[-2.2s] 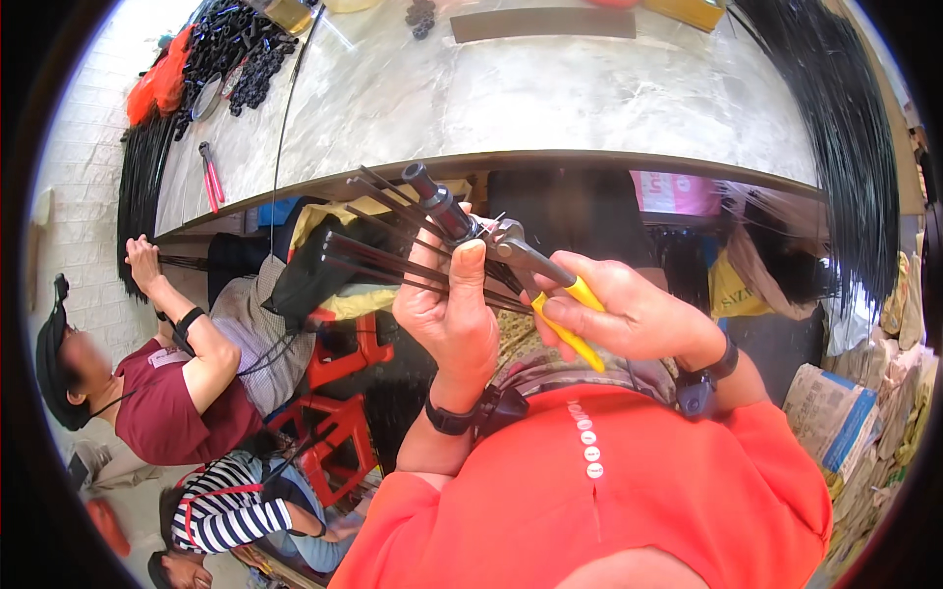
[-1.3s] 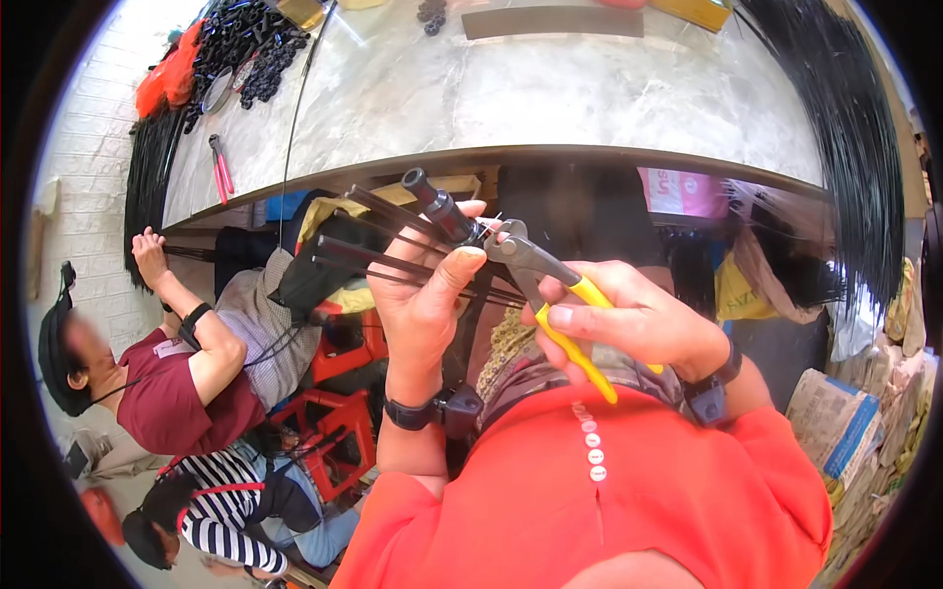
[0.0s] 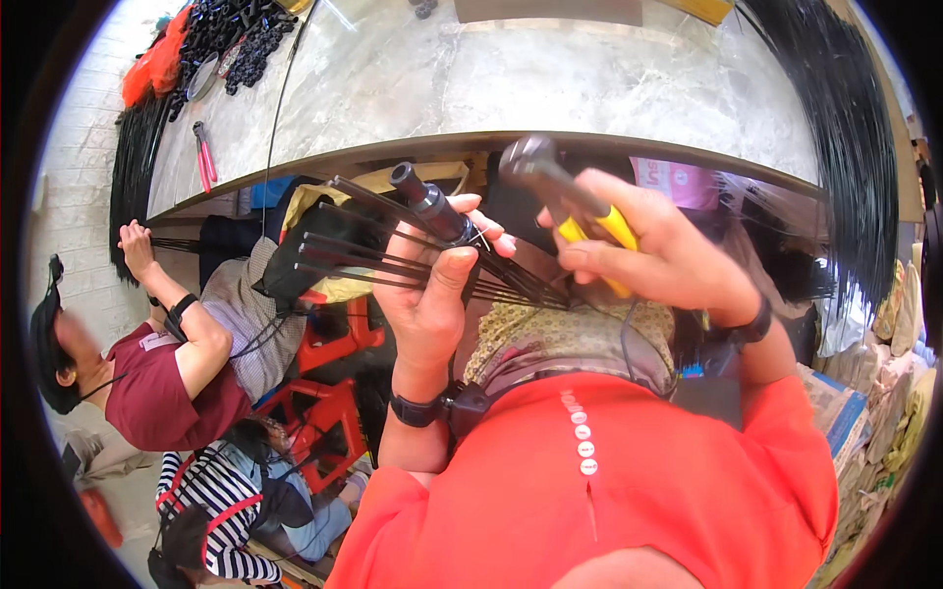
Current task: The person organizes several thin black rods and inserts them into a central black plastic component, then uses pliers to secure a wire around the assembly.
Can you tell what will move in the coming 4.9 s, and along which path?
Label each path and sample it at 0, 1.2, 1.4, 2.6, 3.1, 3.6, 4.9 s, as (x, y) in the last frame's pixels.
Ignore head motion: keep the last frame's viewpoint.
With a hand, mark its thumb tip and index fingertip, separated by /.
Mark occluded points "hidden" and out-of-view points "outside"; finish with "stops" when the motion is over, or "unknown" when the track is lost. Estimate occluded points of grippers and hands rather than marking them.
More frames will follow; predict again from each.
black umbrella rib assembly with plastic hub: (455, 231) (444, 257) (444, 257) (438, 259) (438, 254) (429, 237) (424, 233)
yellow-handled pliers: (569, 199) (498, 168) (509, 173) (510, 192) (490, 182) (514, 195) (552, 267)
left hand: (473, 250)/(465, 202) (459, 291)/(439, 229) (462, 286)/(435, 227) (450, 286)/(424, 235) (450, 277)/(419, 230) (449, 251)/(424, 215) (455, 247)/(442, 220)
right hand: (566, 258)/(559, 222) (482, 246)/(489, 187) (492, 248)/(502, 196) (482, 255)/(495, 209) (480, 243)/(488, 198) (506, 263)/(498, 219) (580, 292)/(584, 256)

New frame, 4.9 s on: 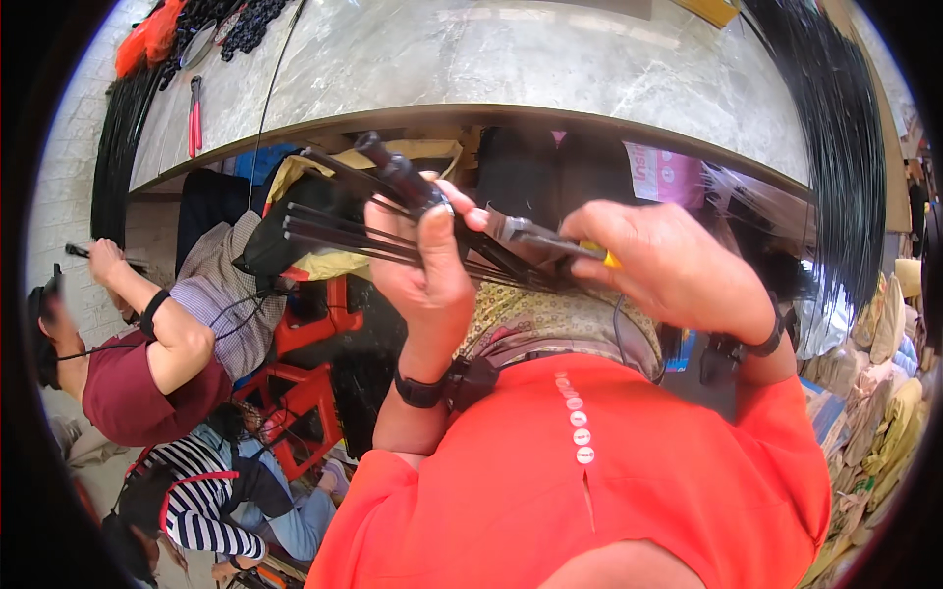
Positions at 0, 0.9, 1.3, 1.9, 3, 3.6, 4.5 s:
black umbrella rib assembly with plastic hub: (424, 199) (458, 198) (452, 197) (455, 193) (462, 194) (513, 169) (612, 153)
yellow-handled pliers: (553, 241) (553, 224) (548, 215) (545, 205) (554, 211) (599, 201) (675, 203)
left hand: (456, 214)/(443, 187) (482, 209)/(458, 182) (475, 209)/(454, 181) (476, 207)/(452, 174) (487, 222)/(467, 169) (532, 204)/(519, 145) (622, 187)/(605, 127)
right hand: (580, 267)/(585, 232) (577, 257)/(580, 220) (572, 249)/(565, 206) (580, 230)/(579, 197) (591, 257)/(588, 189) (631, 227)/(620, 170) (694, 244)/(718, 169)

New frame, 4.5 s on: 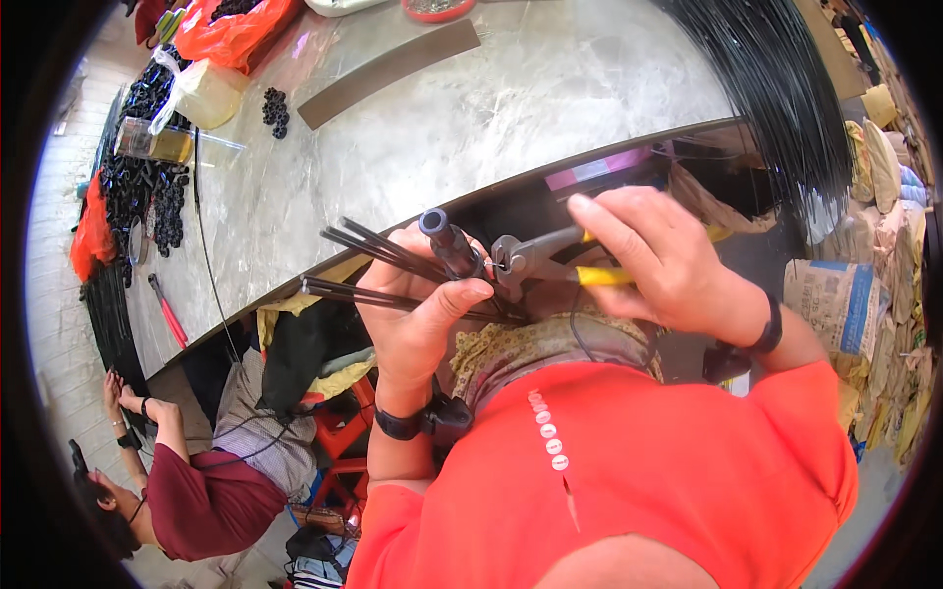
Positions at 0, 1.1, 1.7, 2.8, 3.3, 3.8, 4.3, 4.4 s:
black umbrella rib assembly with plastic hub: (464, 261) (488, 237) (480, 239) (474, 225) (473, 234) (470, 234) (462, 227) (461, 225)
yellow-handled pliers: (557, 258) (571, 264) (560, 289) (558, 260) (559, 275) (556, 273) (543, 277) (540, 277)
left hand: (488, 286)/(447, 240) (503, 263)/(476, 226) (490, 263)/(468, 224) (488, 248)/(461, 214) (487, 259)/(461, 222) (483, 260)/(459, 220) (469, 251)/(455, 214) (468, 249)/(454, 212)
right hand: (601, 276)/(584, 206) (605, 286)/(604, 233) (589, 365)/(564, 347) (582, 306)/(575, 258) (591, 320)/(565, 292) (587, 321)/(576, 307) (562, 324)/(551, 318) (557, 321)/(548, 316)

